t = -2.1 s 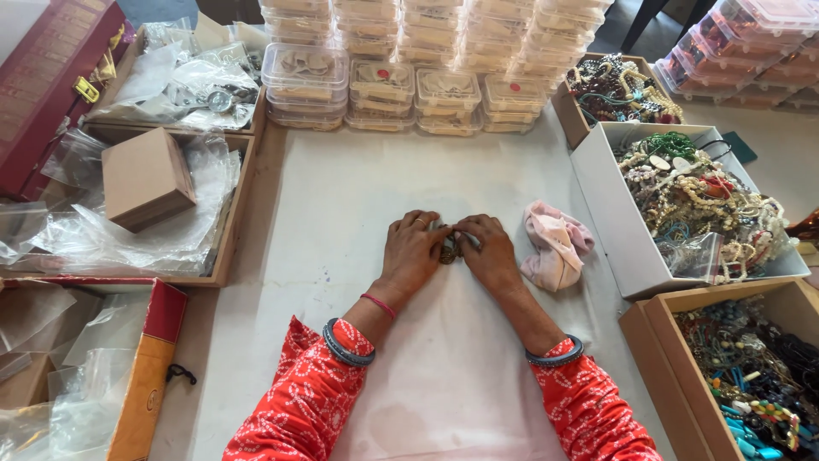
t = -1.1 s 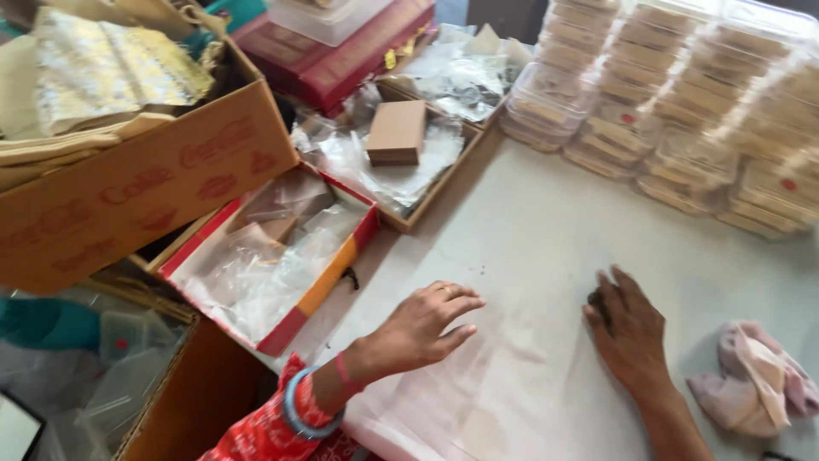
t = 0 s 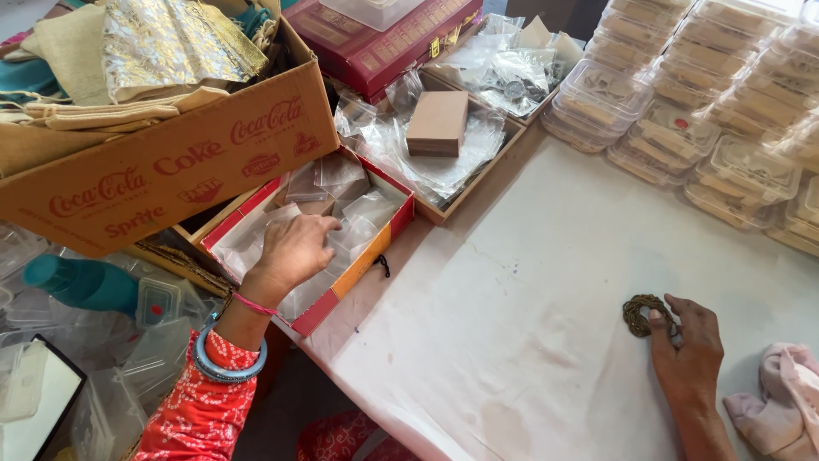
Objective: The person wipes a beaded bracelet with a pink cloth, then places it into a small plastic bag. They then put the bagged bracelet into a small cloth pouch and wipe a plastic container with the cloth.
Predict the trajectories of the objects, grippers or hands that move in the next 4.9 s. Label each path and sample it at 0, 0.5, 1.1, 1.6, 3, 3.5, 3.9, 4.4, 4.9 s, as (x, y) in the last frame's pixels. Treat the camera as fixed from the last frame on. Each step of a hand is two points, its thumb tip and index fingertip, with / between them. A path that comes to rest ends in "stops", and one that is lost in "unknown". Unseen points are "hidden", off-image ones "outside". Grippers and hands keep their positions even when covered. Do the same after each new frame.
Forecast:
small clear zip bag: hidden hidden hidden hidden hidden (294, 242) (292, 237) (286, 246) (288, 207)
left hand: (330, 246)/(337, 227) (295, 214)/(296, 194) (309, 276)/(297, 259) (276, 224)/(268, 225) (295, 266)/(292, 260) (288, 233)/(287, 217) (287, 236)/(285, 212) (278, 211)/(267, 210) (246, 173)/(233, 176)

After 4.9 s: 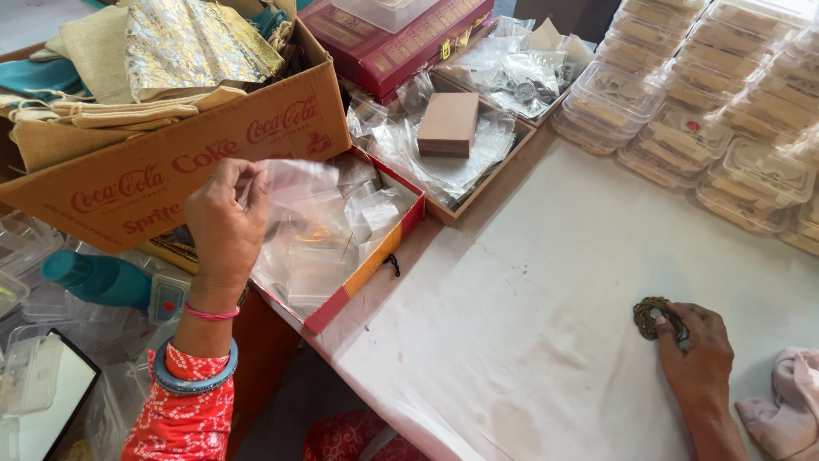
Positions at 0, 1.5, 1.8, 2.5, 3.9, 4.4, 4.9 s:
small clear zip bag: (305, 205) (632, 296) (631, 293) (610, 295) (610, 298) (608, 298) (611, 305)
left hand: (265, 171)/(253, 174) (625, 294)/(633, 297) (603, 280)/(606, 252) (581, 256)/(580, 280) (585, 249)/(593, 268) (568, 249)/(575, 249) (586, 275)/(584, 274)
right hand: (661, 317)/(670, 304) (644, 326)/(651, 320) (664, 329)/(664, 323) (646, 323)/(646, 318) (649, 328)/(650, 324) stops

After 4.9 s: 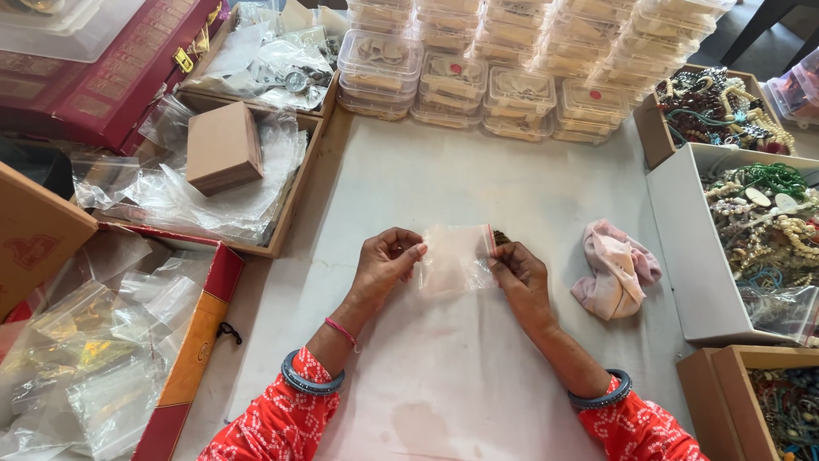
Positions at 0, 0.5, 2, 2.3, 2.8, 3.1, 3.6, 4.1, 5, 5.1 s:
small clear zip bag: (456, 260) (452, 262) (470, 255) (467, 267) (470, 256) (468, 266) (462, 276) (462, 269) (420, 270) (420, 270)
left hand: (423, 246)/(422, 245) (409, 250)/(415, 252) (459, 283)/(456, 276) (440, 271)/(442, 268) (460, 284)/(450, 281) (449, 278)/(447, 275) (432, 263)/(434, 258) (429, 249)/(423, 229) (458, 275)/(447, 274) (463, 277)/(446, 278)
right hand: (491, 261)/(492, 259) (488, 262)/(491, 260) (470, 280)/(470, 283) (470, 278)/(472, 282) (471, 280)/(471, 283) (476, 272)/(475, 268) (491, 252)/(492, 243) (500, 247)/(498, 244) (464, 283)/(461, 268) (464, 285)/(461, 268)

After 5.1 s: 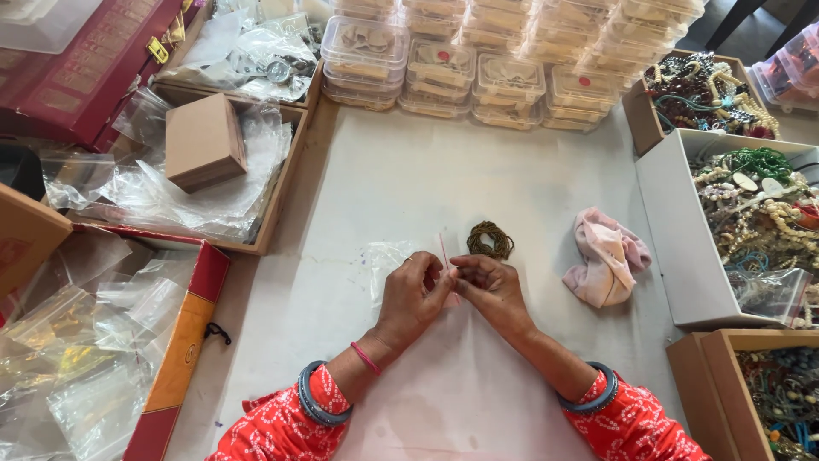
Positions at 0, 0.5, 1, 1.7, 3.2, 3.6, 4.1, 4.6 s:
dark beaded bracelet: (489, 241) (489, 241) (489, 241) (489, 241) (485, 241) (474, 246) (484, 251) (443, 263)
small clear zip bag: (409, 266) (413, 263) (428, 251) (429, 270) (438, 266) (434, 267) (430, 269) (428, 267)
left hand: (453, 272)/(437, 273) (443, 267)/(440, 272) (433, 260)/(426, 263) (454, 297)/(448, 223) (451, 293)/(441, 226) (451, 292)/(435, 226) (449, 294)/(430, 224) (449, 297)/(427, 222)
right hand: (455, 280)/(452, 263) (449, 279)/(449, 260) (472, 266)/(478, 257) (455, 281)/(446, 270) (493, 238)/(503, 227) (484, 243)/(496, 233) (507, 243)/(513, 233) (470, 249)/(475, 244)

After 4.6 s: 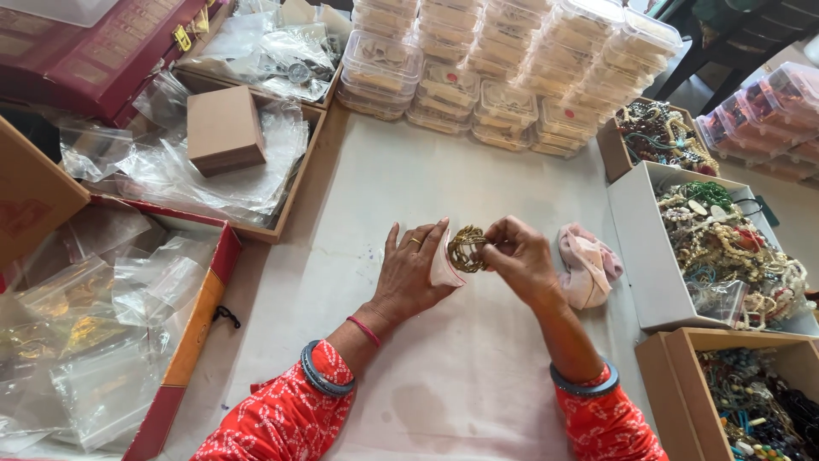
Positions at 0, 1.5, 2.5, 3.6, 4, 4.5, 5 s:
dark beaded bracelet: (468, 250) (439, 265) (443, 274) (456, 242) (483, 251) (476, 251) (488, 256)
small clear zip bag: (440, 260) (444, 257) (460, 256) (472, 241) (499, 238) (491, 238) (498, 241)
left hand: (457, 288)/(443, 218) (468, 292)/(444, 208) (441, 243)/(448, 246) (454, 251)/(453, 223) (492, 234)/(479, 191) (491, 217)/(494, 216) (479, 227)/(493, 221)
right hand: (481, 245)/(485, 241) (462, 265)/(463, 261) (498, 247)/(500, 233) (479, 262)/(499, 231) (531, 242)/(537, 212) (510, 245)/(522, 224) (520, 243)/(522, 237)

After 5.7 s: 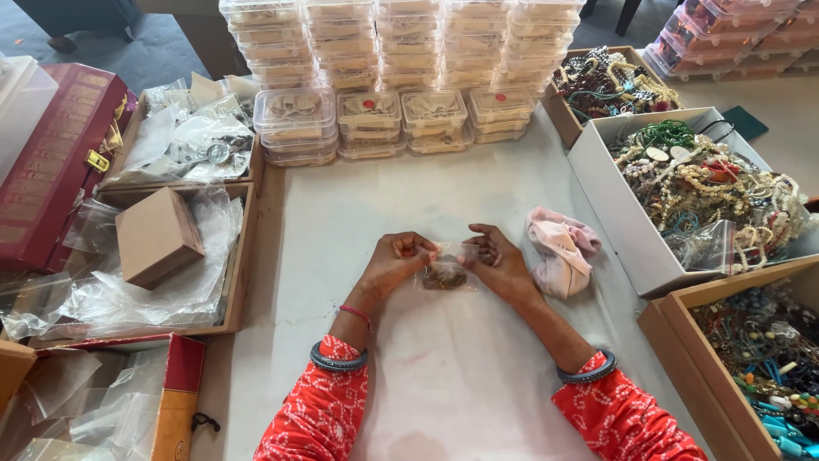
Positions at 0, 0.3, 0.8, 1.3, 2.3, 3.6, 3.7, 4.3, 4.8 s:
small clear zip bag: (447, 266) (448, 265) (449, 266) (450, 262) (450, 256) (448, 251) (448, 250) (450, 255) (442, 253)
left hand: (431, 255)/(436, 252) (432, 256)/(432, 231) (436, 268)/(444, 246) (436, 263)/(441, 256) (428, 243)/(428, 243) (433, 252)/(427, 220) (429, 247)/(418, 218) (443, 276)/(444, 257) (445, 274)/(446, 252)
right hand: (464, 255)/(470, 230) (468, 259)/(469, 229) (457, 273)/(463, 228) (467, 262)/(465, 224) (468, 258)/(462, 236) (463, 256)/(460, 245) (464, 254)/(463, 243) (462, 262)/(468, 233) (452, 276)/(449, 245)

